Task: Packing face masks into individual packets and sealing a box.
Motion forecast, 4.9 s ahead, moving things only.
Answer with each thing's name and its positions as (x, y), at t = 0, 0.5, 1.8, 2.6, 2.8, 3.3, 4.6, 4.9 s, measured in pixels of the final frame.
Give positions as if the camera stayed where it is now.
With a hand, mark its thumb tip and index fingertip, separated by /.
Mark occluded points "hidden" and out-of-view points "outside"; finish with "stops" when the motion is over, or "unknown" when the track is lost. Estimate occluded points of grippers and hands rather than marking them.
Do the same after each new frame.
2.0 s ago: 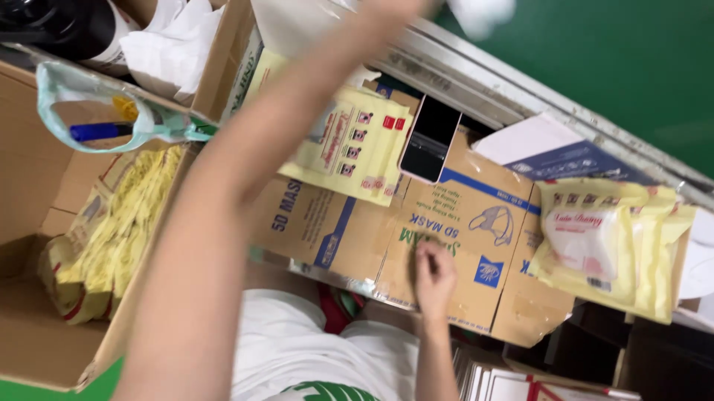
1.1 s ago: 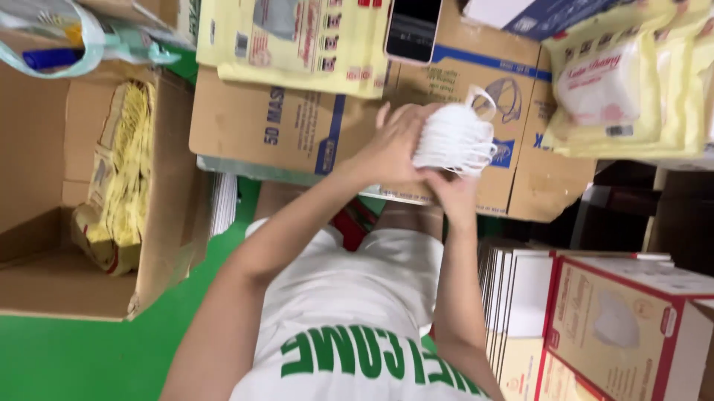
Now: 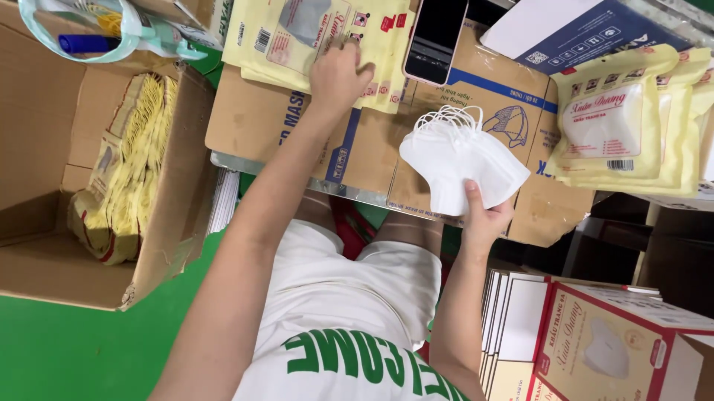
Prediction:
stack of white face masks: (462, 162) (450, 138) hidden hidden hidden hidden hidden hidden
yellow mask packet: (315, 36) (432, 98) (387, 204) (394, 200) (399, 198) (584, 113) stops
left hand: (365, 62)/(352, 58) (418, 153)/(421, 138) (433, 196)/(416, 181) (436, 188)/(431, 179) (437, 195)/(434, 180) (424, 180)/(427, 139) (415, 186)/(422, 158) (415, 186)/(422, 157)
right hand: (471, 181)/(483, 171) (461, 162)/(493, 143) (449, 221)/(450, 204) (440, 206)/(445, 204) (443, 205)/(450, 201) (581, 142)/(611, 111) (425, 165)/(427, 160) (425, 166)/(427, 160)

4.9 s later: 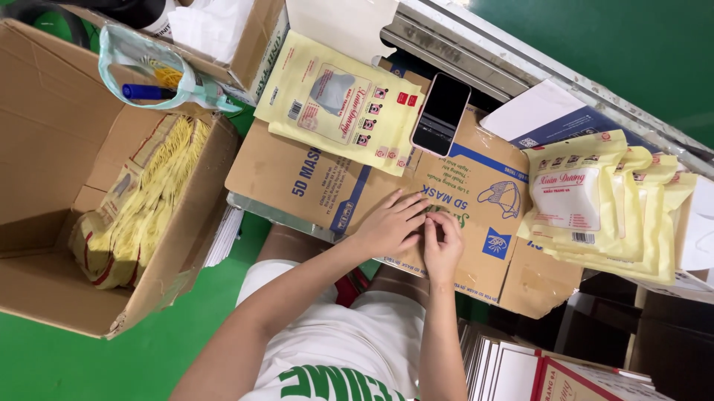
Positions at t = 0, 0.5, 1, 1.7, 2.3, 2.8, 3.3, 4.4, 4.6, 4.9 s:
right hand: (428, 220)/(431, 215) (429, 219)/(432, 214) (429, 219)/(431, 215) (429, 220)/(431, 215) (429, 219)/(430, 216) (429, 219)/(431, 216) (429, 221)/(431, 216) (430, 217)/(431, 213) (439, 215)/(448, 208) (488, 221)/(511, 209)

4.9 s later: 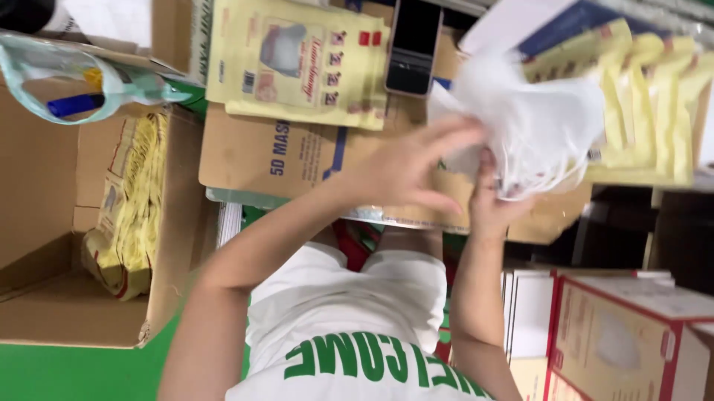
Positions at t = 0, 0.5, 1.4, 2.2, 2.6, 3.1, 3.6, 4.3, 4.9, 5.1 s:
stack of white face masks: (519, 128) (450, 172) (449, 159) (447, 144) (475, 193) (466, 217) (441, 232) (435, 237) hidden hidden
yellow mask packet: (297, 58) (297, 58) (313, 55) (410, 80) (436, 139) (426, 198) (382, 220) (390, 236) (397, 216) (402, 211)
left hand: (457, 207)/(474, 125) (435, 207)/(445, 132) (367, 97)/(361, 85) (407, 147)/(410, 134) (438, 196)/(438, 186) (415, 194)/(424, 176) (396, 221)/(389, 193) (406, 227)/(402, 206) (406, 181)/(405, 177) (402, 171)/(396, 178)
right hand: (474, 164)/(497, 146) (417, 205)/(486, 155) (455, 182)/(474, 167) (462, 174)/(479, 155) (469, 187)/(493, 178) (466, 214)/(480, 195) (443, 224)/(446, 202) (430, 231)/(425, 217) (434, 230)/(430, 217) (452, 219)/(460, 188)

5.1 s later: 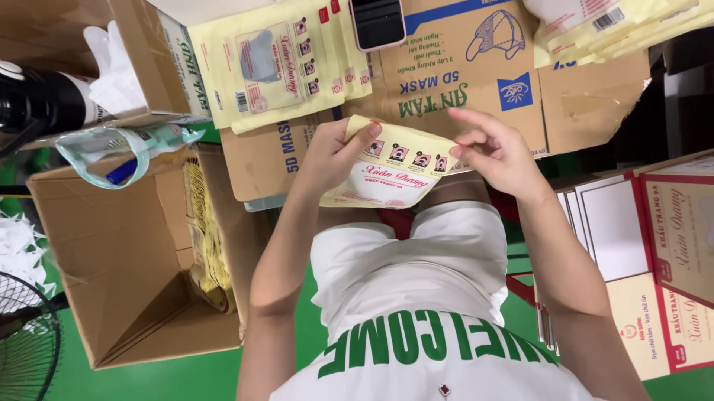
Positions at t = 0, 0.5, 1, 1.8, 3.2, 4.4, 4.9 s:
yellow mask packet: (578, 20) (578, 20) outside hidden hidden hidden hidden
bunch of filled yellow mask packets: (649, 22) (649, 22) outside hidden outside hidden hidden
yellow mask packet: (390, 167) (417, 169) outside (464, 71) outside hidden hidden
left hand: (377, 129)/(379, 137) (424, 145)/(424, 137) outside (436, 98)/(441, 85) (543, 154)/(562, 102) (474, 132)/(478, 108) outside
right hand: (457, 154)/(452, 119) (454, 156)/(453, 155) (619, 19)/outside unknown

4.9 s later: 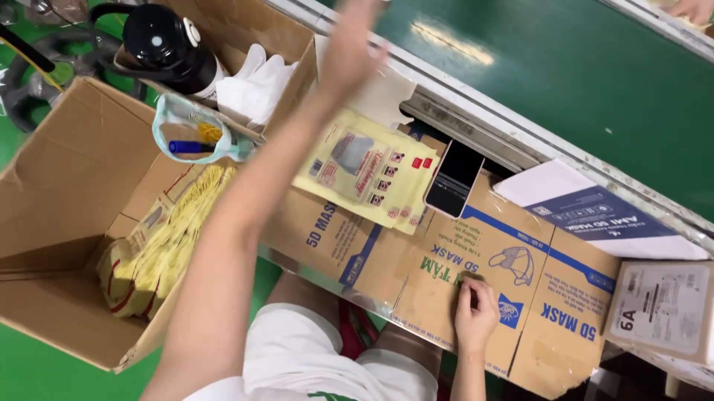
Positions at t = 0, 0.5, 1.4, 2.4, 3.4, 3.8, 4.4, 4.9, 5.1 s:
stack of white face masks: hidden hidden (469, 282) (468, 272) (482, 284) (447, 289) (479, 342) hidden hidden
yellow mask packet: (363, 164) (363, 164) (363, 164) (363, 164) (352, 172) (443, 243) (422, 331) (420, 338) (426, 330)
right hand: (465, 285)/(466, 281) (470, 280)/(473, 274) (453, 300)/(505, 275) (468, 295)/(483, 283) (492, 307)/(502, 289) (457, 299)/(475, 289) (464, 335)/(496, 309) (448, 337)/(442, 323) (453, 337)/(459, 320)

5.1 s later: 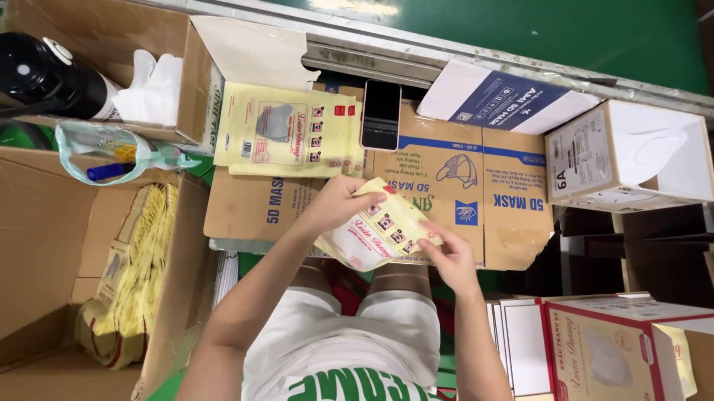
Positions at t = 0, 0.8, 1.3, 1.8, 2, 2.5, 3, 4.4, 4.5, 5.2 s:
yellow mask packet: (376, 228) (407, 232) (587, 160) (537, 173) stops
stack of white face masks: hidden hidden hidden hidden hidden (487, 136) (429, 189) (415, 197) (413, 195) (401, 188)
yellow mask packet: (287, 128) (287, 128) (287, 128) (287, 128) (287, 128) (287, 128) (287, 128) (287, 128) (295, 134) (401, 157)
left hand: (382, 201)/(381, 203) (413, 222)/(415, 214) (406, 246)/(409, 220) unknown
right hand: (421, 245)/(422, 229) (437, 244)/(454, 218) (584, 183)/(595, 162) (408, 228)/(411, 217) (413, 227)/(416, 222) (416, 205)/(472, 182) (422, 226)/(441, 207) (421, 217)/(438, 198) (419, 217)/(434, 200) (415, 206)/(426, 189)

